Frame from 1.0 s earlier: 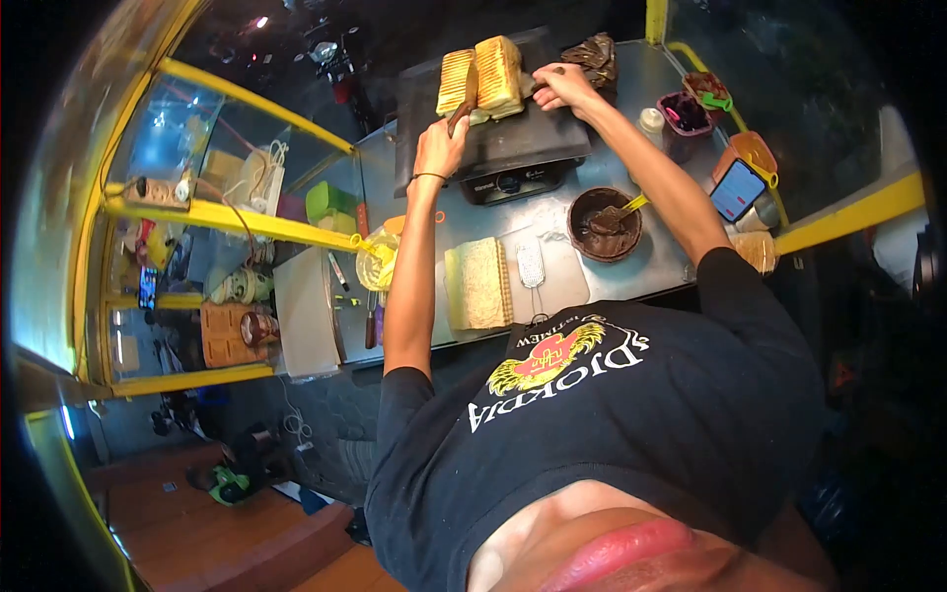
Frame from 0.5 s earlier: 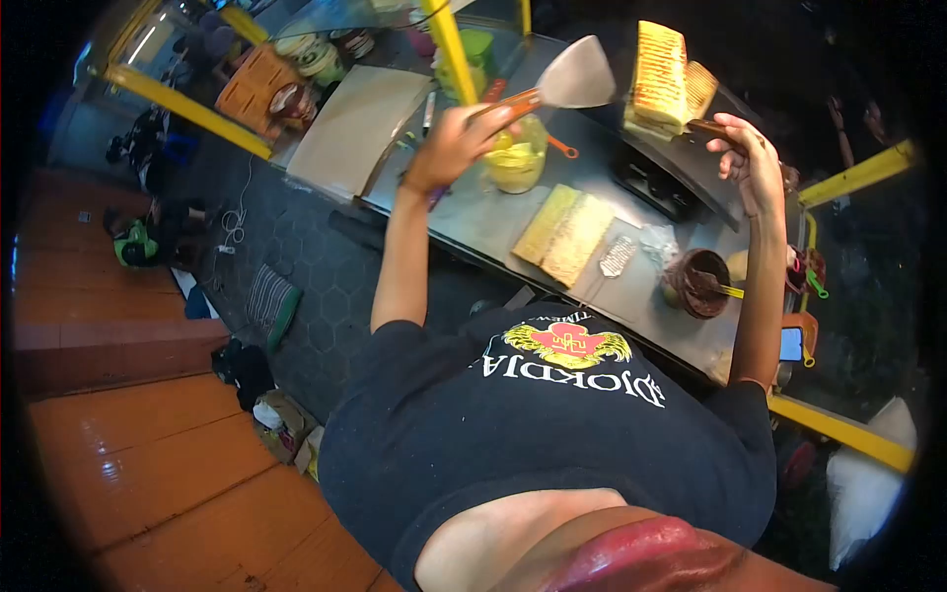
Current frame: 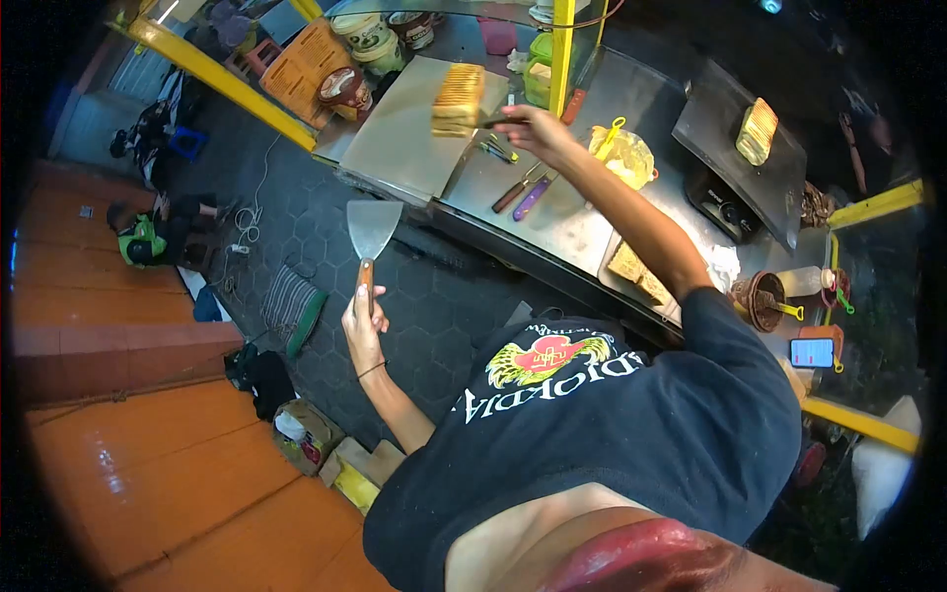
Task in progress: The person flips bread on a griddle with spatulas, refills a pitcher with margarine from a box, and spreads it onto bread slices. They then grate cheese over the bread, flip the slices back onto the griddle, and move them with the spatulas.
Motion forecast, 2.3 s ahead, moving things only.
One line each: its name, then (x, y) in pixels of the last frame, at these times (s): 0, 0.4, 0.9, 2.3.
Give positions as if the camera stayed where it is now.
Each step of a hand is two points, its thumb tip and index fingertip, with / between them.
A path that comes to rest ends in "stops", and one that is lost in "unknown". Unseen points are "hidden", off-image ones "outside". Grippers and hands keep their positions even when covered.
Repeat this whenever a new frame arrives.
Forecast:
wide metal spatula with wooden handle: (368, 252) (407, 208) (730, 169) hidden
metal spatula with dark handle: (496, 120) (524, 181) (775, 213) hidden
toasted ridged bread loaf: (459, 99) (421, 98) stops
left hand: (361, 282)/(383, 285) (384, 249)/(410, 253) (701, 169)/(710, 193) (674, 235)/(669, 221)
right hand: (513, 105)/(502, 109) (543, 172)/(532, 171) (791, 222)/(784, 216) (688, 306)/(701, 295)

